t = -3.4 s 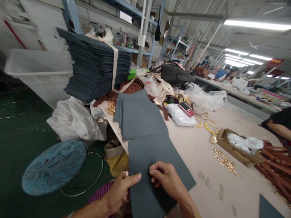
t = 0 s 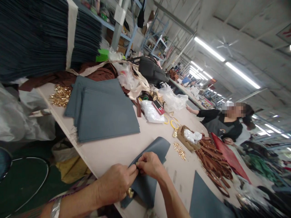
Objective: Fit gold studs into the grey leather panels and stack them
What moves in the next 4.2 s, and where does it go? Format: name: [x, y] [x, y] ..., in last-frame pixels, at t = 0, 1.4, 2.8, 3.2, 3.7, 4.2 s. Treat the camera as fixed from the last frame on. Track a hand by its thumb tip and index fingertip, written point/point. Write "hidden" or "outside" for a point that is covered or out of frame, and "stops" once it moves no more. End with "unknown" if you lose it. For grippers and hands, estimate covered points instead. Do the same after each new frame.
grey leather panel: [146, 173] [220, 207] stops
grey leather panel: [109, 112] [109, 112] [109, 112] [109, 112] [111, 117] [111, 168]
handful of gold studs: [130, 193] [138, 190] [123, 165] [119, 157] [70, 168] [66, 187]
left hand: [125, 183]/[137, 177] [135, 191]/[140, 190] [116, 171]/[123, 161] [115, 163]/[121, 159] [85, 163]/[81, 172] [84, 181]/[91, 172]
right hand: [140, 165]/[138, 167] [186, 215]/[182, 200] [121, 165]/[120, 161] [119, 157]/[118, 155] [111, 130]/[106, 131] [117, 171]/[114, 174]

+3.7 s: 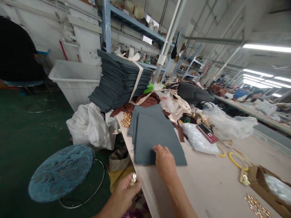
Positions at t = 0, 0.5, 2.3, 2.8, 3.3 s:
grey leather panel: [157, 138] [163, 196] hidden hidden hidden
handful of gold studs: [133, 180] [131, 198] hidden hidden hidden
left hand: [143, 180]/[139, 188] [144, 200]/[145, 192] unknown
right hand: [158, 151]/[154, 152] [169, 203]/[166, 206] outside outside outside

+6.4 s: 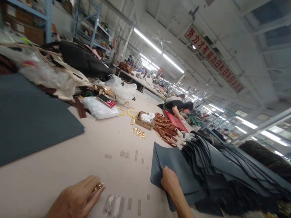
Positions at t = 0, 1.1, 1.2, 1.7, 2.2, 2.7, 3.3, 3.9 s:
grey leather panel: [175, 170] hidden hidden hidden hidden hidden [166, 164] [166, 164]
grey leather panel: [32, 124] [32, 124] [32, 124] [38, 150] [31, 214] [32, 208] [96, 168] [100, 169]
handful of gold studs: [99, 187] [30, 201] outside outside hidden hidden hidden [73, 180]
gold stud: hidden hidden hidden hidden [15, 207] outside hidden hidden
left hand: [104, 187]/[100, 191] [27, 208]/[33, 214] outside outside outside outside [42, 209]/[80, 172] [50, 212]/[84, 176]
right hand: [169, 177]/[165, 171] [50, 188]/[51, 191] [34, 177]/[38, 175] [22, 175]/[19, 185] [13, 207]/[20, 210] outside [94, 159]/[93, 160] [142, 140]/[141, 142]

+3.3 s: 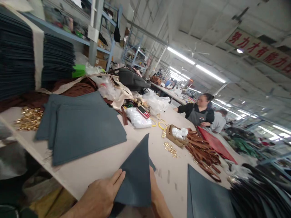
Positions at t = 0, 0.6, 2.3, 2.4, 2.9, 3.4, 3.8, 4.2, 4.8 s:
grey leather panel: [135, 176] [138, 178] [135, 180] [136, 180] [163, 183] [208, 191] stops
handful of gold studs: hidden [118, 180] [118, 184] [118, 183] [120, 188] [123, 195] [120, 194] [88, 192] [44, 190]
gold stud: hidden hidden hidden [122, 174] [157, 176] hidden hidden hidden hidden
left hand: [101, 198]/[124, 174] [104, 203]/[125, 179] [110, 199]/[124, 187] [108, 196]/[125, 185] [120, 198]/[131, 174] [122, 198]/[131, 176] [116, 198]/[125, 175] [108, 192]/[114, 169] [58, 181]/[68, 169]
right hand: [135, 166]/[134, 167] [175, 157]/[173, 159] [123, 176]/[124, 177] [127, 173]/[129, 170] [179, 175]/[179, 161] [196, 200]/[194, 192] [124, 196]/[120, 190] [111, 184]/[109, 182] [85, 144]/[82, 145]

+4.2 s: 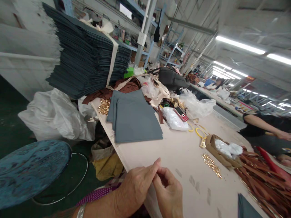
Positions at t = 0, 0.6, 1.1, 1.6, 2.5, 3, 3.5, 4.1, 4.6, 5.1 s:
grey leather panel: [136, 120] [135, 121] [135, 167] [139, 185] [172, 177] [175, 177] [174, 175] [174, 181] [172, 181] [172, 184]
handful of gold studs: [138, 172] [112, 157] hidden hidden hidden hidden [154, 175] hidden hidden hidden
left hand: [152, 180]/[160, 162] [120, 155]/[123, 148] [119, 168]/[124, 170] [122, 192]/[128, 184] [140, 182]/[159, 169] [140, 185]/[159, 175] [140, 187]/[160, 176] [151, 190]/[158, 182] [154, 192]/[158, 184] [154, 191]/[157, 185]
right hand: [153, 174]/[151, 171] [135, 132]/[132, 133] [144, 175]/[140, 180] [137, 184]/[136, 189] unknown

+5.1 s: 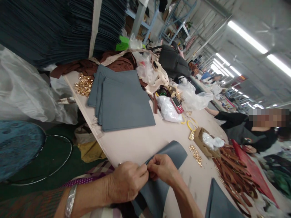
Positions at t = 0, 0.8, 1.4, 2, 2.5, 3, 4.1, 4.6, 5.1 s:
grey leather panel: [159, 176] [155, 163] outside stops
grey leather panel: [126, 104] [126, 104] [126, 104] [126, 104] [127, 108] [124, 176] [161, 177] [163, 171] [165, 171]
handful of gold studs: hidden hidden [158, 208] [127, 187] [89, 167] hidden hidden hidden hidden
left hand: [140, 184]/[144, 178] [138, 182]/[155, 180] [155, 211]/[170, 188] [134, 192]/[142, 163] [101, 163]/[107, 162] [105, 182]/[114, 167] [125, 185]/[148, 165] [127, 181]/[149, 169] [131, 182]/[151, 172]
right hand: [150, 167]/[150, 169] [180, 190]/[187, 171] outside [140, 185]/[135, 189] [127, 123]/[124, 124] [129, 160]/[127, 163] unknown

